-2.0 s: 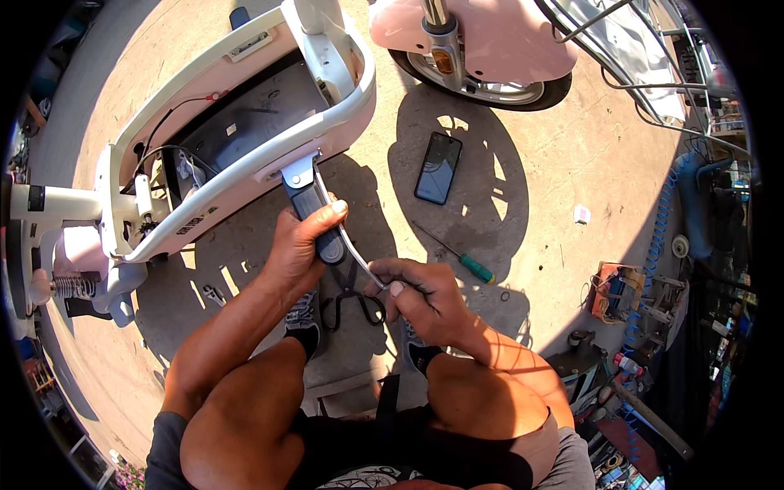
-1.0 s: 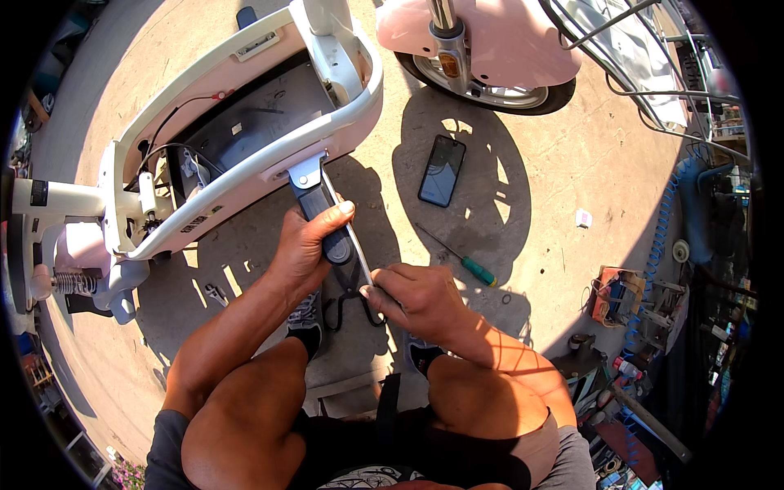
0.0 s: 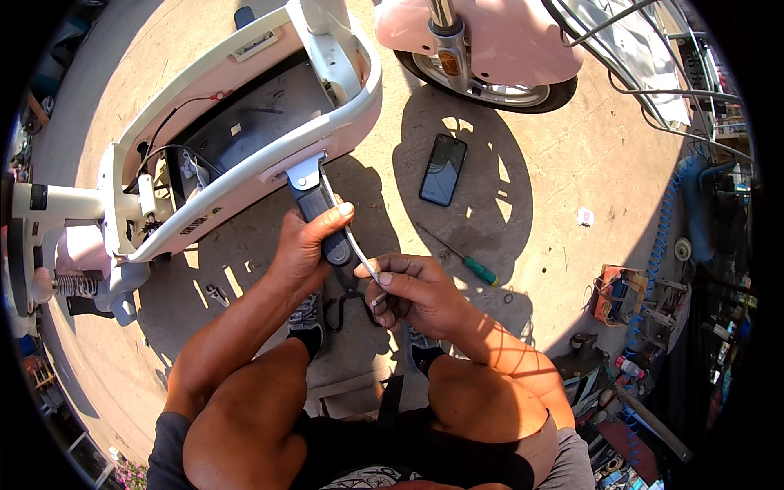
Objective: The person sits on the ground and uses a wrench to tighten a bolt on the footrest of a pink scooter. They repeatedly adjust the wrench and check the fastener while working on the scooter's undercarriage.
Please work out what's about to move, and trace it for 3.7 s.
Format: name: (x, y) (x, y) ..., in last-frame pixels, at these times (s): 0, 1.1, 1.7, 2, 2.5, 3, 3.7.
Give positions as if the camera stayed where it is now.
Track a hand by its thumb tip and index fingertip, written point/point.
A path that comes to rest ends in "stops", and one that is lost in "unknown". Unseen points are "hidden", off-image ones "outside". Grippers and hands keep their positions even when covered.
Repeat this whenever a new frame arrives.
right hand: (383, 275)/(362, 272) (389, 277)/(367, 275) (368, 271)/(352, 287) (359, 285)/(364, 271) (361, 280)/(351, 271) (378, 266)/(358, 260) (378, 268)/(355, 264)

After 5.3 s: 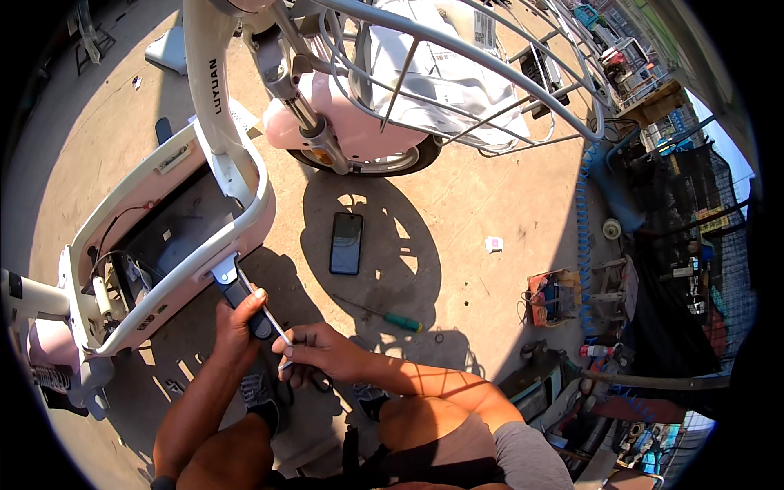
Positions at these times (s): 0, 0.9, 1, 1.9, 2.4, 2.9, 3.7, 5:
right hand: (285, 351)/(278, 354) (308, 342)/(290, 338) (308, 341)/(290, 340) (280, 352)/(278, 360) (291, 361)/(307, 355) (301, 343)/(278, 341) (309, 338)/(292, 340) (306, 329)/(285, 335)

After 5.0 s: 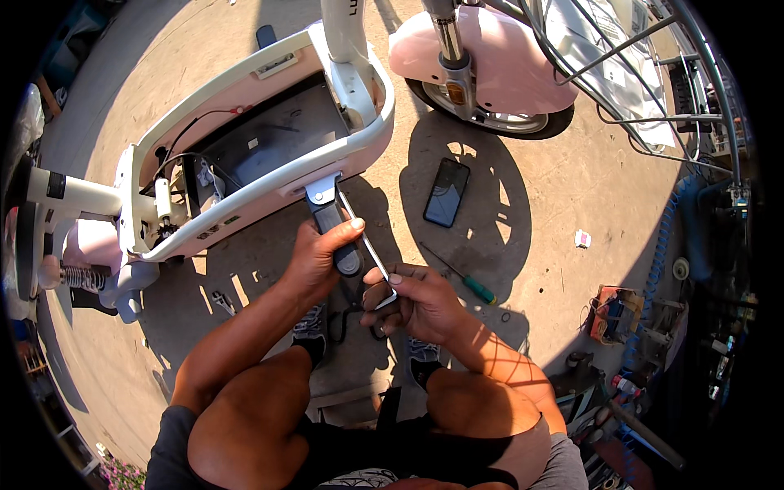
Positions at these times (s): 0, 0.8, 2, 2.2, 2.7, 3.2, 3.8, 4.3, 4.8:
long silver L-shaped hex wrench: (366, 243) (362, 245) (360, 243) (358, 240) (375, 252) (367, 277) (357, 282) (349, 285) (333, 277)
small blue-tipped bolt: hidden hidden hidden hidden (325, 264) (320, 258) (314, 251) (310, 241) (301, 236)
left hand: (361, 222)/(354, 224) (359, 223)/(355, 219) (348, 219)/(353, 218) (324, 214)/(346, 218) (326, 268)/(336, 251) (319, 256)/(318, 246) (309, 252)/(309, 237) (303, 241)/(297, 233) (296, 233)/(290, 228)
right hand: (395, 275)/(370, 277) (392, 276)/(371, 273) (381, 281)/(365, 272) (389, 292)/(373, 283) (395, 298)/(384, 290) (383, 300)/(371, 295) (376, 308)/(366, 303) (375, 313)/(367, 311) (374, 315)/(372, 321)

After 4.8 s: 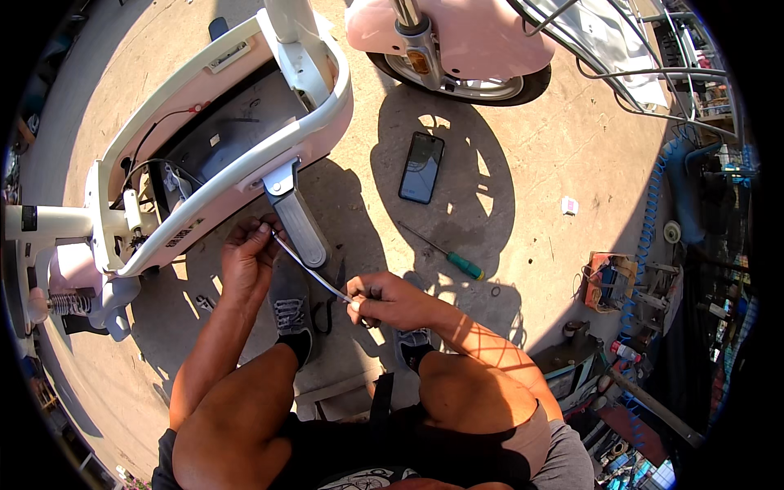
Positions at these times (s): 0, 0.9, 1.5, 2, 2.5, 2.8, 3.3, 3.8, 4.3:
long silver L-shaped hex wrench: (307, 269) (305, 267) (296, 256) (293, 253) (297, 249) stops
small blue-tipped bolt: (271, 230) (271, 227) (261, 210) (259, 204) (263, 198) (264, 190) stops
left hand: (265, 228)/(258, 222) (265, 226)/(260, 215) (256, 213)/(259, 199) (255, 208)/(261, 193) (257, 201)/(266, 191) (260, 196)/(270, 187) (258, 191)/(265, 190) (260, 191)/(264, 184) (262, 198)/(267, 189)
right hand: (354, 305)/(352, 311) (347, 303)/(346, 308) (339, 302)/(333, 302) (339, 301)/(331, 300) (338, 298)/(329, 292) (332, 294)/(321, 286) (332, 287)/(317, 282) (328, 285)/(313, 283) (318, 284)/(306, 286)

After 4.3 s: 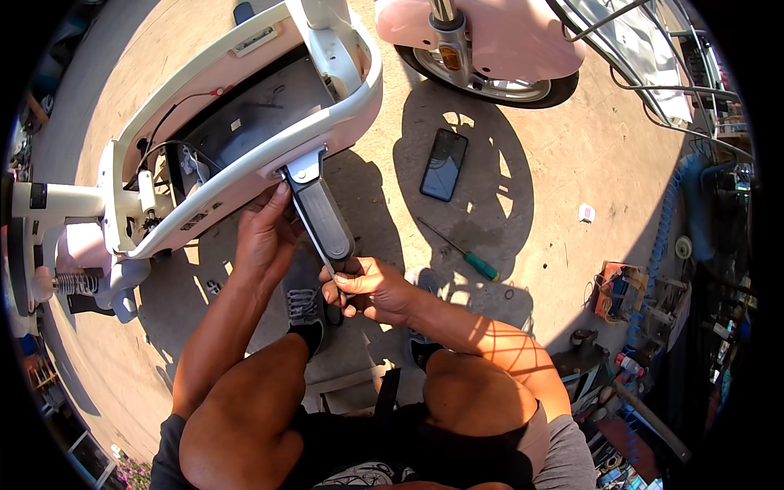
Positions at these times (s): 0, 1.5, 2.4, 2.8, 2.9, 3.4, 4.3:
right hand: (336, 276)/(323, 277) (326, 302)/(321, 307) (337, 294)/(326, 286) (345, 314)/(335, 284) (349, 306)/(332, 283) (348, 289)/(326, 288) (335, 297)/(323, 309)

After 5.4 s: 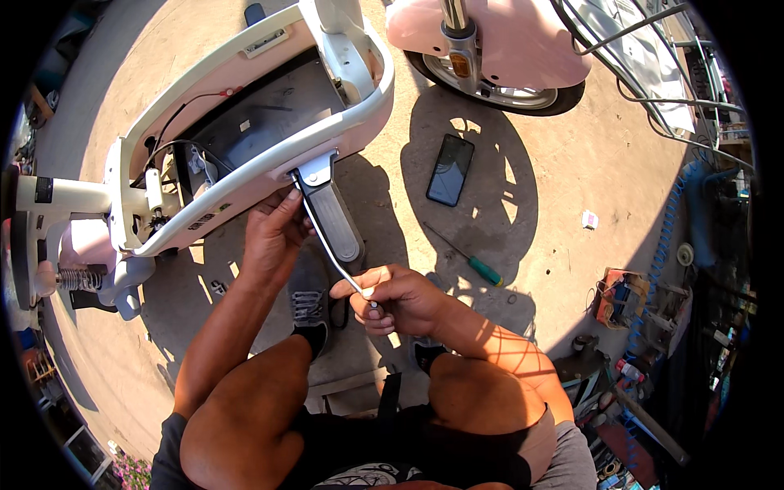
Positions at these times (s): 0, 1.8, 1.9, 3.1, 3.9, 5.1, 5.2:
left hand: (296, 189)/(305, 185) (308, 215)/(316, 217) stops
right hand: (370, 296)/(335, 293) (332, 304)/(331, 305) (334, 305)/(337, 301) (349, 314)/(346, 285) (347, 311)/(359, 299) (343, 327)/(353, 282) (345, 322)/(349, 285)

